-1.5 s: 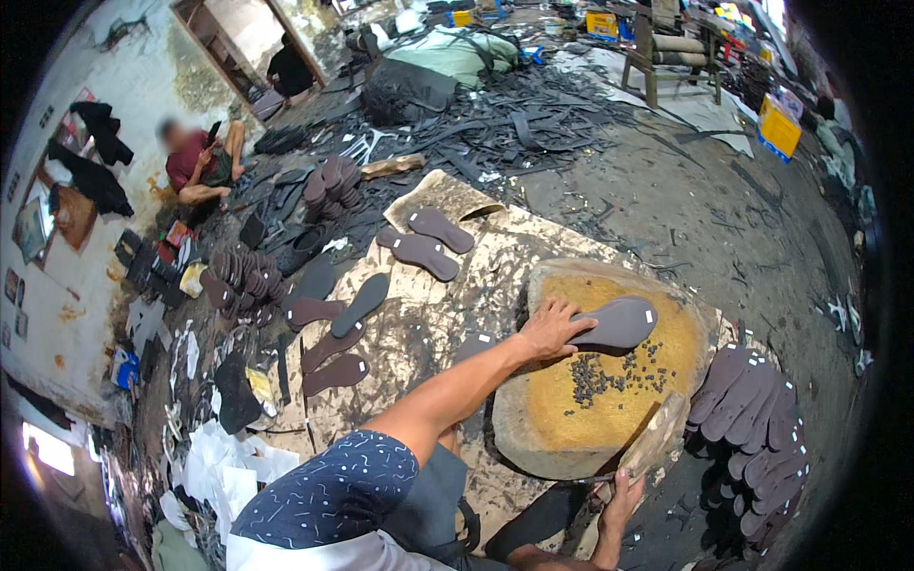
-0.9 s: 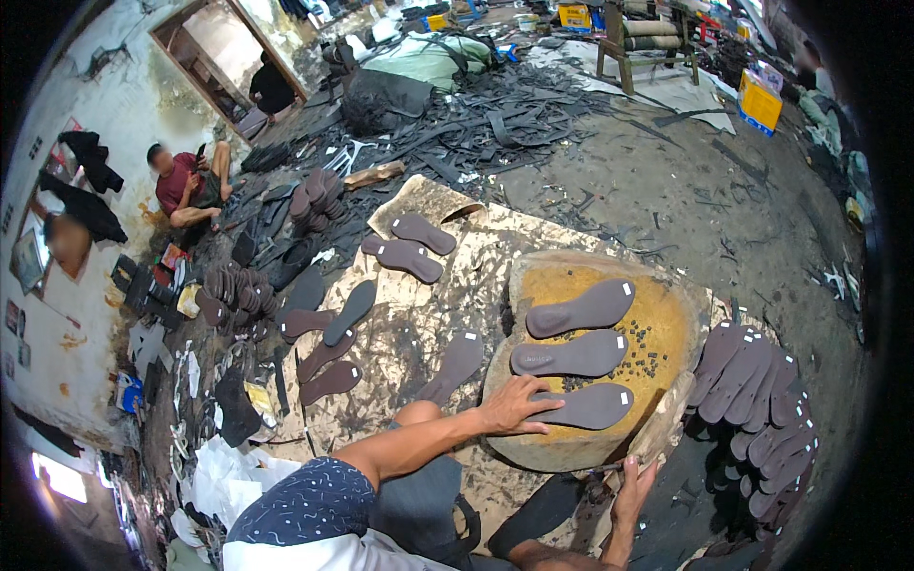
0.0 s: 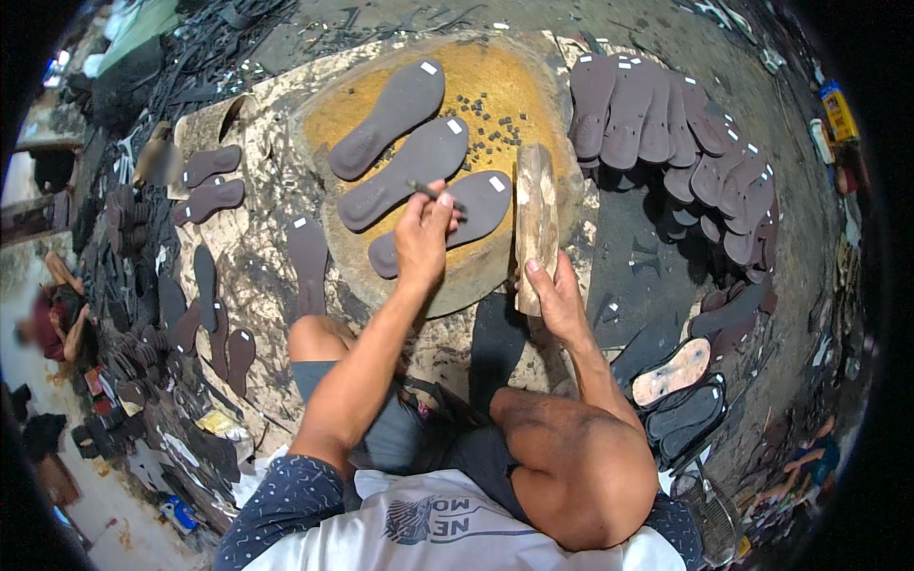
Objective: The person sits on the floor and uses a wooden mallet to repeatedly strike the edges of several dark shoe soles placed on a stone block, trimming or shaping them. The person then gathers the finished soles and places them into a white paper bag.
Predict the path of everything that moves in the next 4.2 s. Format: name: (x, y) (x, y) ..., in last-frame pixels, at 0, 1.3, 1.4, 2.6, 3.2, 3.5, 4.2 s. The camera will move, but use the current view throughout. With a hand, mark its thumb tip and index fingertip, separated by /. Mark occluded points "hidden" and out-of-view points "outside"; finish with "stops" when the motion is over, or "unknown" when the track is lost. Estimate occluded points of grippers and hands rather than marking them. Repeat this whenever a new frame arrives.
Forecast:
wooden mallet stick: (536, 228) (512, 229) (508, 227) (475, 170) (619, 42) (444, 87) (434, 127)
small metal punch: (436, 197) (403, 141) (405, 124) (389, 75) (403, 76) (407, 84) (333, 135)
left hand: (446, 196)/(445, 189) (409, 143)/(418, 145) (413, 118)/(416, 120) (394, 69)/(398, 74) (409, 81)/(405, 78) (411, 88)/(404, 81) (332, 128)/(338, 128)
right hand: (531, 263)/(530, 248) (522, 269)/(515, 269) (521, 255)/(510, 257) (485, 192)/(482, 199) (555, 58)/(536, 29) (457, 111)/(457, 121) (441, 151)/(444, 152)

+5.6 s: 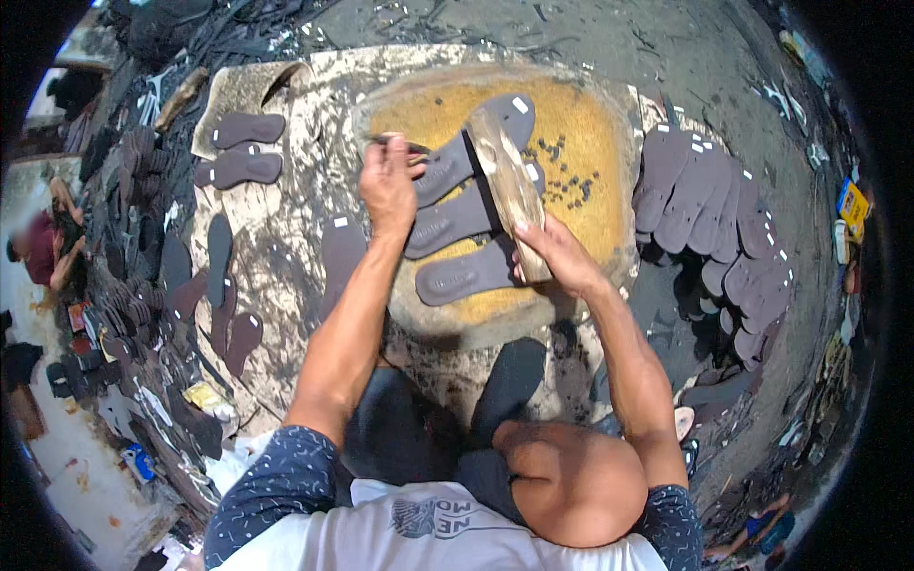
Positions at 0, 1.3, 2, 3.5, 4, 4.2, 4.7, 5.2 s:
wooden mallet stick: (508, 197) (508, 216) (545, 248) (516, 280) (612, 287) (685, 459) (522, 314) (624, 315)
small metal punch: (400, 144) (414, 201) (458, 203) (414, 219) (441, 237) (465, 248) (450, 270) (448, 271)
left hand: (403, 151)/(413, 158) (419, 197)/(425, 196) (456, 219)/(449, 207) (422, 236)/(430, 241) (451, 255)/(446, 249) (467, 263)/(460, 251) (452, 266)/(451, 266) (459, 286)/(455, 277)
right hand: (518, 226)/(515, 234) (519, 237)/(514, 246) (508, 311)/(526, 264) (525, 321)/(517, 320) (615, 331)/(577, 321) (564, 429)/(585, 352) (528, 343)/(520, 340) (633, 349)/(590, 322)

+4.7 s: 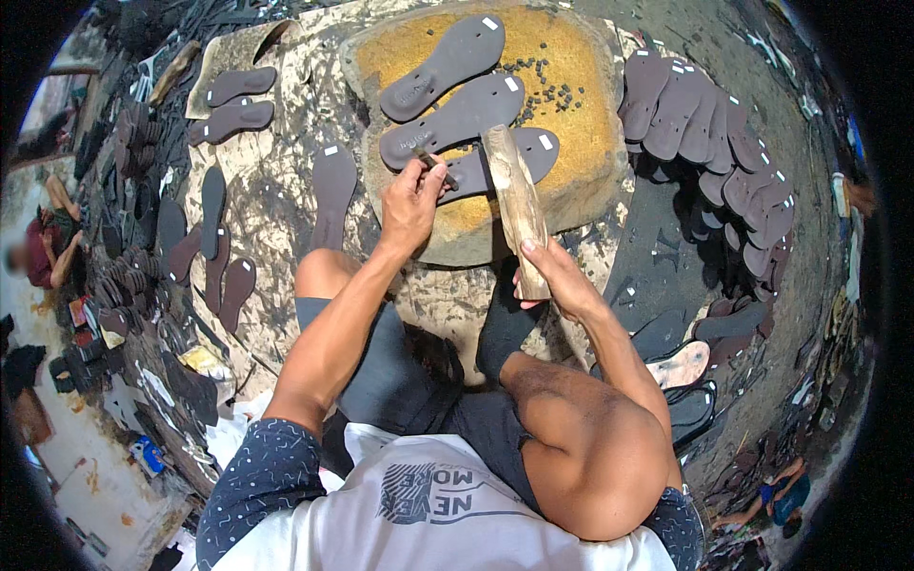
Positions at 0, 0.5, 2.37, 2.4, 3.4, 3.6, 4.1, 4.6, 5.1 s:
wooden mallet stick: (516, 211) (611, 135) (602, 155) (584, 150) (609, 154) (594, 149) (571, 158) (569, 148) (565, 146)
dark shoe sole with white label: hidden hidden hidden hidden hidden hidden (195, 191) (242, 200) (450, 38)
left hand: (438, 161)/(438, 166) (447, 181)/(442, 174) (627, 87)/(604, 40) (611, 83)/(595, 41) (192, 240)/(164, 242) (184, 257)/(171, 249) (218, 221)/(196, 198) (252, 236)/(224, 206) (410, 80)/(414, 37)
right hand: (525, 238)/(517, 243) (629, 157)/(580, 161) (557, 185)/(554, 180) (561, 187)/(554, 185) (587, 198)/(592, 193) (569, 185)/(599, 165) (545, 190)/(573, 181) (549, 176)/(560, 163) (552, 180)/(551, 168)

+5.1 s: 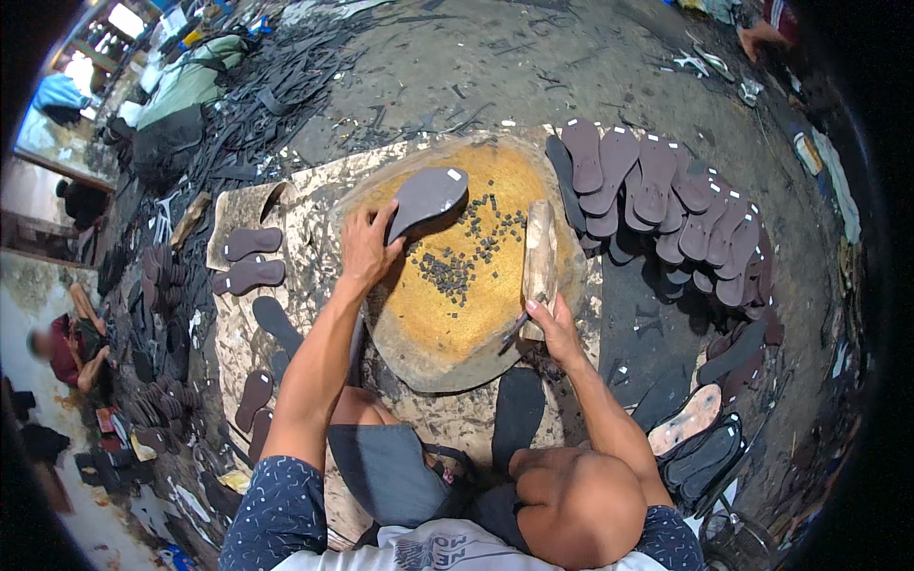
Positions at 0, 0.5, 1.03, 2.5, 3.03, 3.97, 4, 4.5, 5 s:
wooden mallet stick: (538, 268) (561, 265) (520, 275) (587, 248) (545, 313) (494, 237) (492, 248) (511, 262) (581, 126)
small metal punch: hidden hidden (476, 301) (493, 266) (486, 271) (453, 225) (450, 230) (425, 184) (427, 183)
dark shoe sole with white label: (424, 200) (482, 294) (465, 311) stops
left hand: (401, 239)/(397, 201) (458, 332)/(455, 305) (490, 305)/(492, 300) (503, 276)/(497, 272) (493, 270)/(489, 264) (472, 239)/(472, 229) (468, 244)/(470, 232) (431, 184)/(429, 189) (440, 190)/(436, 186)
right hand: (531, 302)/(532, 289) (541, 311)/(550, 280) (513, 314)/(510, 291) (597, 282)/(584, 282) (550, 337)/(546, 335) (518, 285)/(527, 267) (508, 286)/(518, 276) (519, 276)/(514, 283) (578, 143)/(558, 141)

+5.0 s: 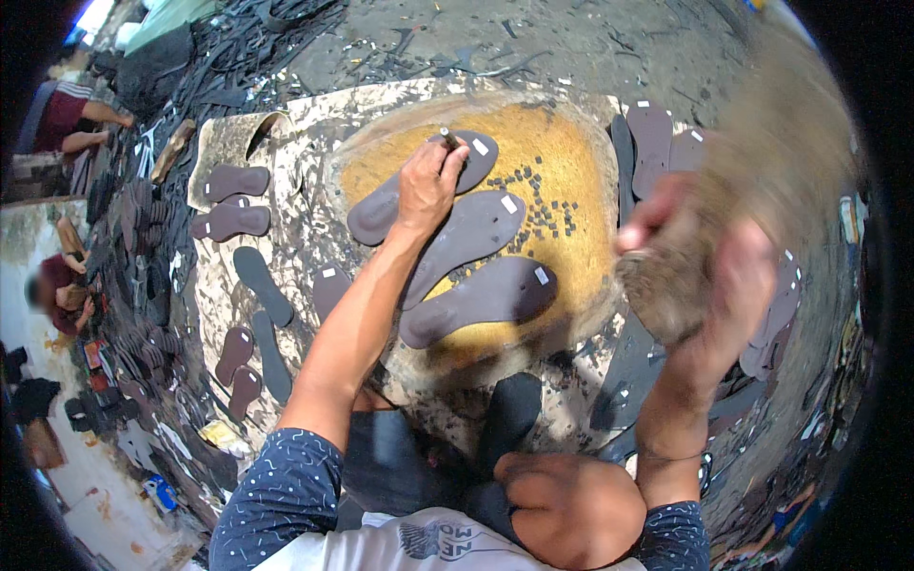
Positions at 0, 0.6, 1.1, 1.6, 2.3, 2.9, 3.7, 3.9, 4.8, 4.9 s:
wooden mallet stick: (728, 200) (514, 194) (509, 184) (443, 192) (470, 200) (485, 224) (479, 234) (477, 245) (643, 225) (428, 212)
small metal punch: (448, 140) (355, 161) (373, 182) (390, 202) (416, 233) (384, 201) (349, 202) (375, 199) (391, 184) (389, 192)
left hand: (463, 152)/(459, 145) (357, 154)/(366, 153) (380, 182)/(381, 184) (392, 209)/(394, 197) (416, 237)/(422, 231) (395, 204)/(394, 201) (367, 190)/(372, 188) (376, 189)/(382, 192) (397, 192)/(392, 185) (406, 199)/(400, 193)
right hand: (725, 244)/(675, 187) (520, 214)/(518, 216) (522, 202)/(514, 218) (461, 239)/(466, 236) (472, 233)/(466, 223) (487, 248)/(488, 247) (488, 260)/(488, 256) (485, 272)/(489, 262) (479, 289)/(490, 225) (463, 271)/(476, 229)

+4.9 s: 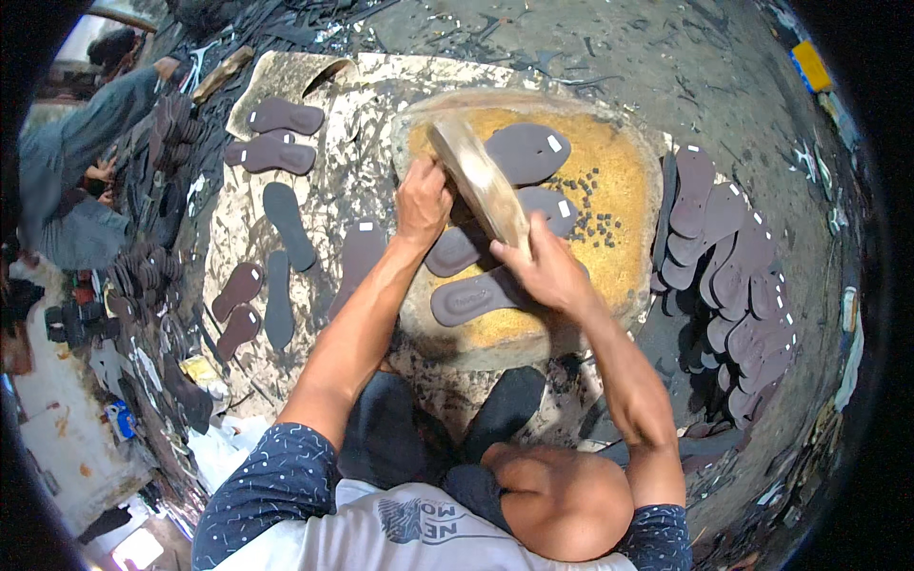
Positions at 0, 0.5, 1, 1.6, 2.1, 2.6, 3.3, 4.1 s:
wooden mallet stick: (481, 188) (495, 203) (529, 220) (637, 227) (534, 284) (526, 281) (526, 296) (512, 313)
small metal punch: (440, 163) (398, 164) (433, 231) (434, 207) (422, 206) (454, 231) (400, 215) (474, 273)
left hand: (456, 174)/(451, 167) (415, 159)/(421, 155) (439, 224)/(446, 220) (449, 219)/(446, 215) (448, 207)/(447, 203) (465, 239)/(462, 230) (394, 198)/(412, 197) (480, 290)/(479, 279)
right hand: (504, 251)/(521, 215) (497, 238)/(511, 229) (520, 258)/(528, 242) (646, 265)/(615, 253) (540, 308)/(535, 305) (531, 305)/(526, 299) (531, 328)/(526, 317) (514, 373)/(529, 343)

